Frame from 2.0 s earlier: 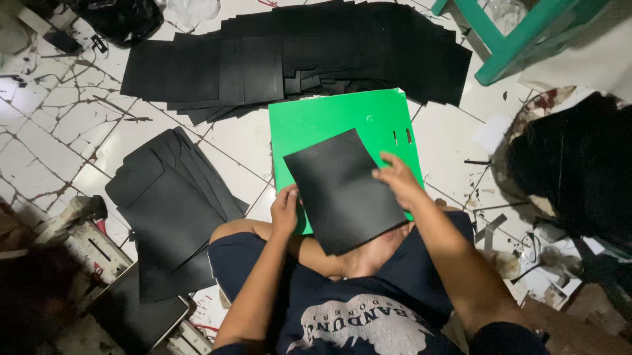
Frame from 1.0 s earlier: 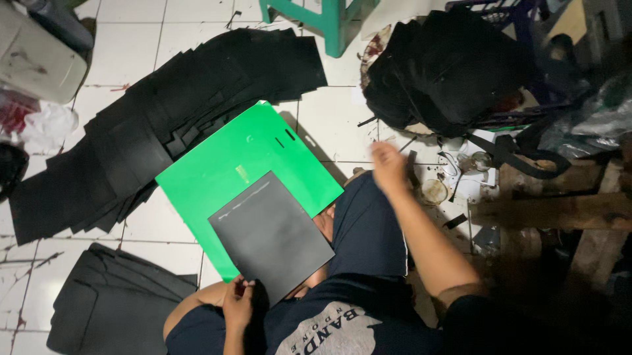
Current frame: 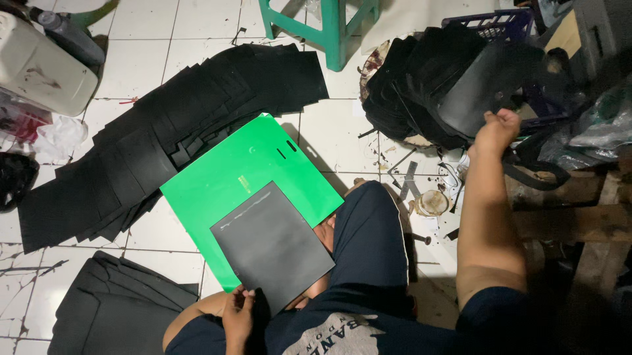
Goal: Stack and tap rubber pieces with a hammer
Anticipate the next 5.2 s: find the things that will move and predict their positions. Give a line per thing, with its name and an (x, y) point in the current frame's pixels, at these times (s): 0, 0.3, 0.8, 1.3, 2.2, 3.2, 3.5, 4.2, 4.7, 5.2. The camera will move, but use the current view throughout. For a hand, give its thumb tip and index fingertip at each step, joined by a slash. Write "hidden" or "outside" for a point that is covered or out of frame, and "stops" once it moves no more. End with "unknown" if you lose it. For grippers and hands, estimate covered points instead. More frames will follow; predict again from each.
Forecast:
rectangular black rubber sheet: (273, 246) (274, 247) (270, 249) (264, 260) stops
black rubber flap with embossed logo: (486, 89) (482, 82) (320, 130) (251, 243) (242, 271) (255, 273) (255, 250) (243, 225) (259, 211) (262, 220)
left hand: (252, 295)/(245, 288) (254, 294)/(246, 287) (258, 282)/(245, 268) (235, 275)/(219, 262) (210, 270)/(183, 260) (203, 277)/(212, 278) (192, 297)/(200, 261) (219, 295)/(199, 285) (238, 264)/(236, 258) (249, 268)/(219, 252)
right hand: (491, 111)/(506, 106) (478, 105)/(497, 87) (346, 157)/(347, 143) (311, 209)/(280, 220) (250, 244)/(250, 233) (275, 237)/(269, 222) (264, 221)/(260, 207) (276, 195)/(269, 180) (277, 216)/(275, 190) (285, 216)/(284, 195)

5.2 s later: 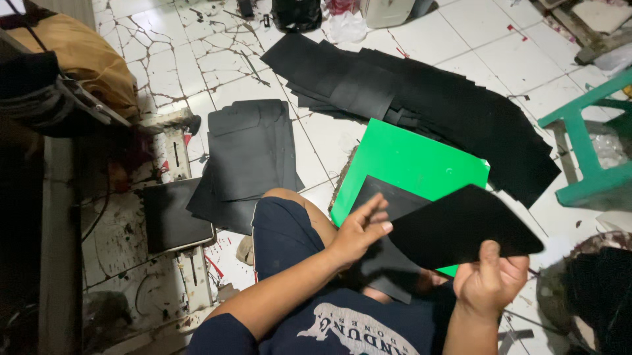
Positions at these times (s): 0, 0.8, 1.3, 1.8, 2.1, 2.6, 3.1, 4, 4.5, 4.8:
rectangular black rubber sheet: (390, 242) (390, 242) (390, 242) (390, 242) (390, 242) (390, 242) (390, 242) (396, 224) stops
black rubber flap with embossed logo: (464, 229) (356, 219) (352, 206) (356, 208) (375, 210) (404, 201) (414, 184) (409, 180) stops
left hand: (390, 234)/(381, 201) (322, 221)/(325, 219) (320, 209)/(321, 206) (322, 211)/(324, 205) (337, 203)/(339, 200) (368, 193)/(365, 183) (371, 182)/(380, 165) (383, 236)/(376, 205) stops
right hand: (489, 248)/(507, 237) outside/(419, 333) unknown

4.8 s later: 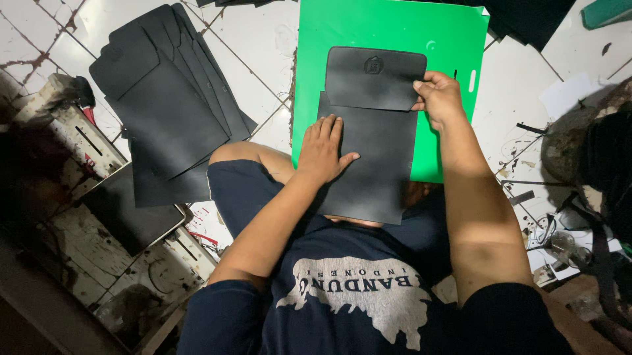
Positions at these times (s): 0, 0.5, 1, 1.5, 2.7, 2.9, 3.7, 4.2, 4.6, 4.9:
rectangular black rubber sheet: (365, 162) (366, 161) (367, 161) (368, 158) (377, 157) (379, 157) (386, 162) (385, 170) (379, 176) (374, 178)
black rubber flap with embossed logo: (375, 78) (374, 78) (373, 78) (371, 76) (368, 77) (368, 76) (362, 78) stops
left hand: (359, 162)/(340, 125) (360, 162)/(340, 125) (358, 160)/(340, 123) (358, 157)/(339, 124) (370, 149)/(350, 104) (380, 153)/(361, 106) (391, 161)/(388, 108) (385, 166)/(372, 113) (367, 168)/(354, 127) (354, 177)/(343, 143)
right hand: (413, 83)/(413, 76) (413, 83)/(413, 76) (413, 82)/(412, 76) (412, 81)/(412, 76) (409, 81)/(414, 75) (409, 81)/(414, 74) (407, 103)/(409, 81) (386, 136)/(399, 112) (389, 150)/(416, 125) (389, 149)/(415, 125)

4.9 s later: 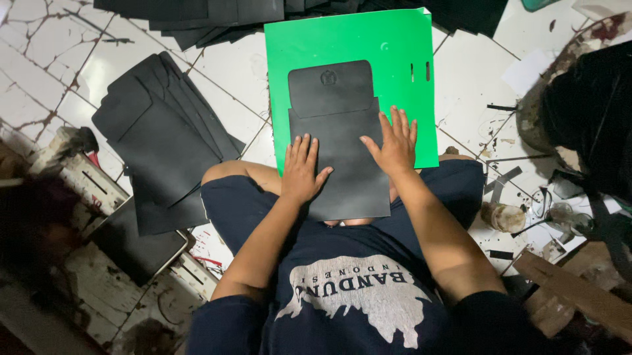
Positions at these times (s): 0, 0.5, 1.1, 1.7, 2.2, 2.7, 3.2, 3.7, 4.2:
left hand: (334, 174)/(318, 144) (335, 174)/(318, 144) (371, 176)/(364, 139) (391, 171)/(374, 123) (391, 167)/(373, 117) (381, 175)/(362, 128) (381, 175)/(362, 130) (382, 167)/(361, 127) (380, 166)/(361, 129)
right hand: (362, 143)/(381, 117) (361, 142)/(381, 116) (372, 108)/(380, 92) (357, 82)/(371, 82) (355, 78)/(367, 84) (364, 89)/(368, 90) (366, 92)/(368, 92) (366, 92)/(369, 91) (368, 101)/(370, 87)

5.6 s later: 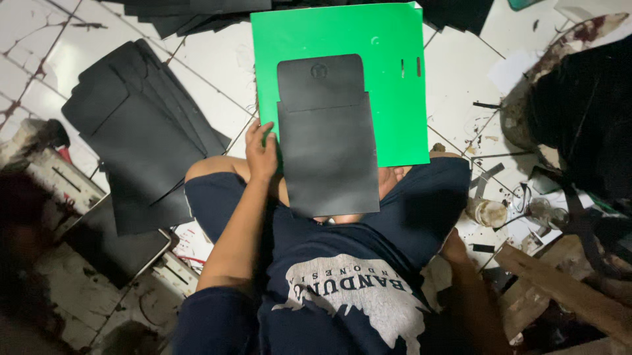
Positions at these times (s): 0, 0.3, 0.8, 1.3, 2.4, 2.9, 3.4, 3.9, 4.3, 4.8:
rectangular black rubber sheet: (328, 157) (328, 157) (328, 160) (327, 161) (315, 163) (312, 164) (309, 163) (309, 166) (312, 165) (250, 170)
black rubber flap with embossed logo: (321, 82) (321, 82) (321, 82) (321, 82) (321, 82) (321, 82) (321, 82) (321, 82) (321, 82) (269, 72)
small hammer: hidden hidden (485, 215) (372, 106) (328, 106) (307, 107) (291, 110) (312, 109) (424, 213) (418, 198)
left hand: (274, 136)/(273, 123) (285, 142)/(280, 126) (304, 156)/(284, 126) (305, 156)/(284, 125) (304, 157)/(282, 125) (304, 157)/(282, 125) (303, 157)/(282, 127) (303, 157)/(276, 126) (295, 149)/(275, 128) (251, 125)/(246, 107)
right hand: (443, 233)/(453, 224) (464, 222)/(448, 228) (468, 208)/(488, 211) (365, 120)/(373, 112) (326, 120)/(340, 119) (306, 123)/(320, 116) (292, 125)/(306, 116) (317, 122)/(325, 120) (421, 218)/(428, 212) (416, 208)/(431, 203)

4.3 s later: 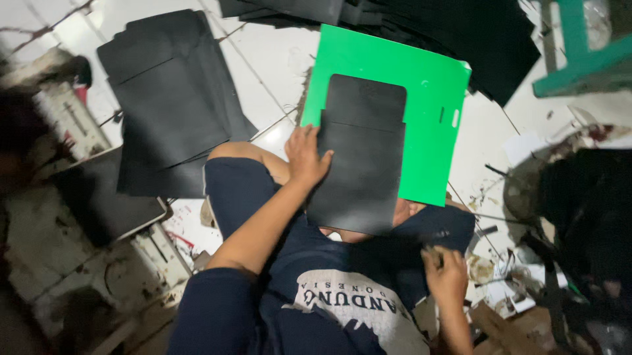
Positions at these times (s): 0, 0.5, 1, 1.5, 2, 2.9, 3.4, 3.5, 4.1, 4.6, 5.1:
rectangular black rubber sheet: (357, 176) (313, 161) (139, 79) (124, 75) stops
black rubber flap with embossed logo: (365, 103) (340, 80) (93, 0) outside stops
small hammer: (433, 250) (430, 235) stops
stack of black rubber pieces with flaps: (173, 89) (173, 89) (173, 89) (173, 89) (162, 85) (173, 82) (174, 77) (174, 79) (166, 75) (166, 72) (182, 77)
rectangular black rubber sheet: (158, 180) (158, 180) (158, 180) (158, 180) (140, 166) (156, 146) (143, 139) stops
left hand: (331, 157)/(319, 132) (303, 122)/(304, 104) (129, 65)/(108, 42) (161, 133)/(133, 136) (174, 149)/(167, 144) (178, 161)/(175, 163) (181, 110)/(173, 135) (185, 108)/(172, 133) (156, 120)/(132, 110) (185, 121)/(170, 127) (175, 130)/(161, 122)
right hand: (430, 254)/(436, 251) (427, 243)/(441, 242) (426, 242)/(440, 241) (423, 239)/(437, 237) (423, 238)/(438, 239) (425, 237)/(440, 241) (423, 237)/(438, 238) (421, 236)/(437, 237) (421, 234)/(437, 236) (421, 234)/(436, 234) (424, 238)/(438, 239)

